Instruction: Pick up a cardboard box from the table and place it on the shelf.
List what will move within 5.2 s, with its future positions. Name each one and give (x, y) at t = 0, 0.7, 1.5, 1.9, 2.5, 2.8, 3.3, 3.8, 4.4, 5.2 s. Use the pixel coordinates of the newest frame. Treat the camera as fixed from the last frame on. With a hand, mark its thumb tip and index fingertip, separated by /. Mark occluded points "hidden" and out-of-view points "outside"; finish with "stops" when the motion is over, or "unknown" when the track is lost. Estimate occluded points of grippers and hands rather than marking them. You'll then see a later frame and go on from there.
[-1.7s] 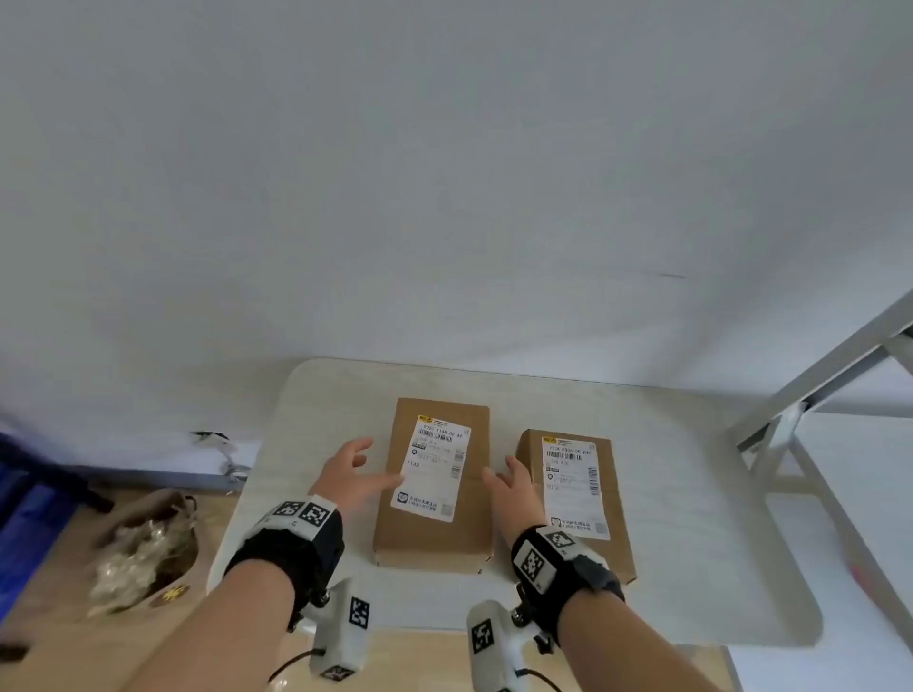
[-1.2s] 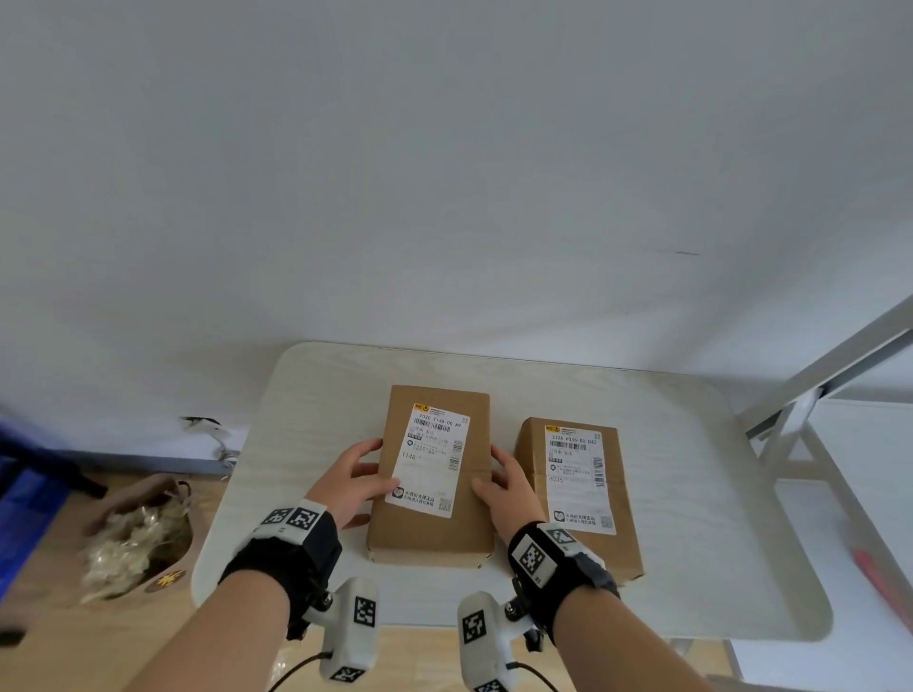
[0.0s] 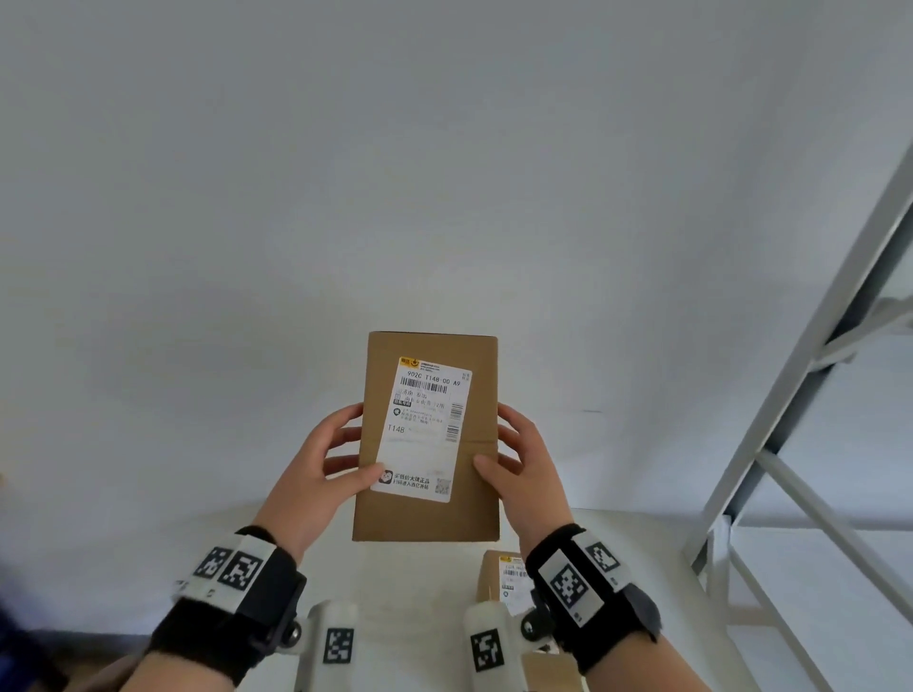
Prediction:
larger cardboard box with red writing: (428, 437) (445, 462) outside hidden hidden hidden hidden hidden hidden outside
left hand: (380, 465)/(369, 406) (379, 486)/(368, 402) outside unknown
right hand: (479, 459)/(489, 406) (515, 496)/(542, 419) outside unknown

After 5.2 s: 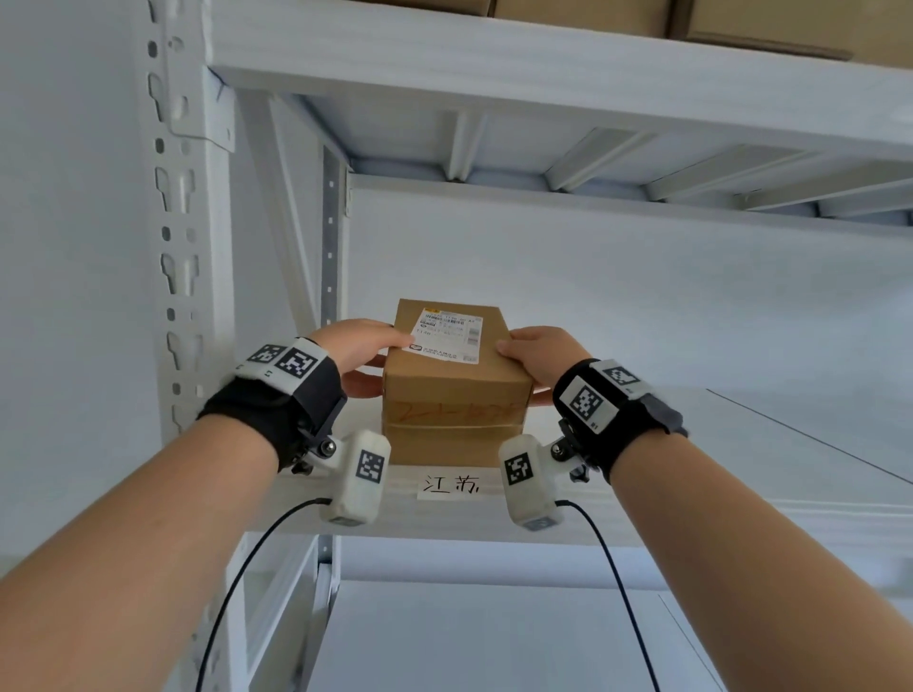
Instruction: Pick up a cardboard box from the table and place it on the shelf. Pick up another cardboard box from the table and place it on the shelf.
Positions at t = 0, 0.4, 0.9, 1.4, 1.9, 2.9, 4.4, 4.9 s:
left hand: (414, 340)/(419, 347) (421, 346)/(412, 357) (402, 316)/(379, 320) (427, 337)/(412, 272) (380, 487)/(386, 406) outside outside outside/(15, 410)
right hand: (495, 344)/(494, 341) (496, 356)/(501, 366) (521, 317)/(516, 350) (483, 341)/(501, 290) (470, 484)/(479, 386) outside outside (49, 442)/(89, 407)

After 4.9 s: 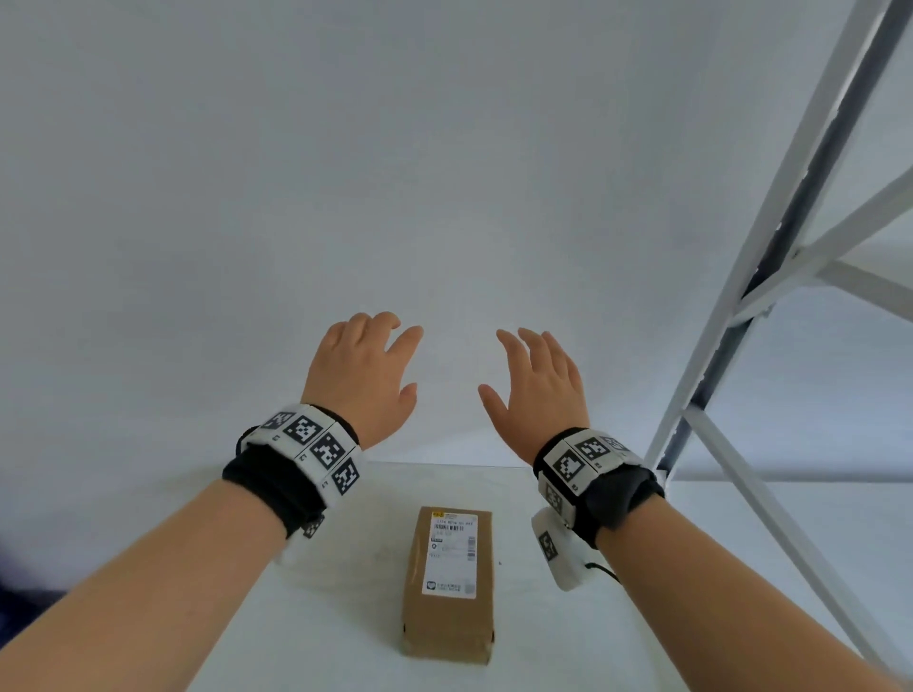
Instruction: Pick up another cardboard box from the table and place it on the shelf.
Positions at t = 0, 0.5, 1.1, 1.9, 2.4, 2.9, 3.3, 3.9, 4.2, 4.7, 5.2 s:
smaller cardboard box with shipping label: (449, 582) (449, 582) (451, 576) (461, 495) (480, 358) (482, 309) (427, 427) hidden hidden hidden hidden
left hand: (408, 386)/(409, 335) (421, 481)/(412, 440) (425, 570)/(415, 539) (429, 512)/(426, 464) (434, 383)/(429, 315) (410, 350)/(396, 240) (343, 449)/(337, 291) outside unknown
right hand: (484, 380)/(504, 327) (488, 477)/(508, 438) (482, 573)/(497, 551) (488, 510)/(497, 472) (514, 380)/(531, 326) (534, 345)/(568, 255) (522, 458)/(589, 336) outside unknown

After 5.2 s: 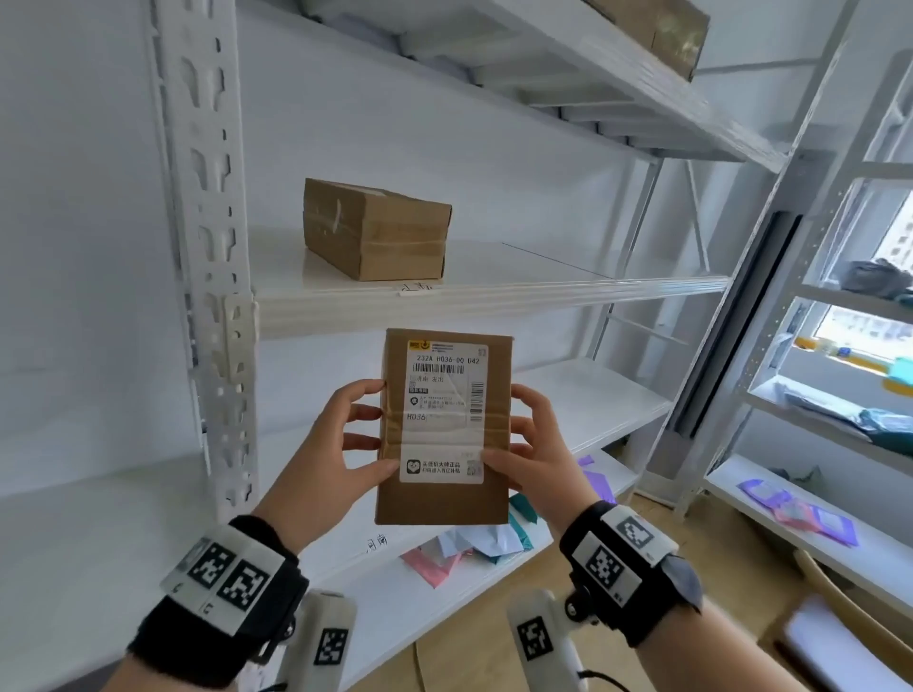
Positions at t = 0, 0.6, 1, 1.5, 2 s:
smaller cardboard box with shipping label: (445, 428) (409, 420) (400, 416) (378, 442) (364, 464)
left hand: (399, 459)/(386, 386) (380, 443)/(365, 393) (378, 439)/(360, 397) (360, 464)/(337, 429) (352, 478)/(324, 453)
right hand: (480, 450)/(499, 391) (437, 435)/(443, 392) (425, 425)/(426, 387) (405, 447)/(397, 414) (388, 462)/(377, 436)

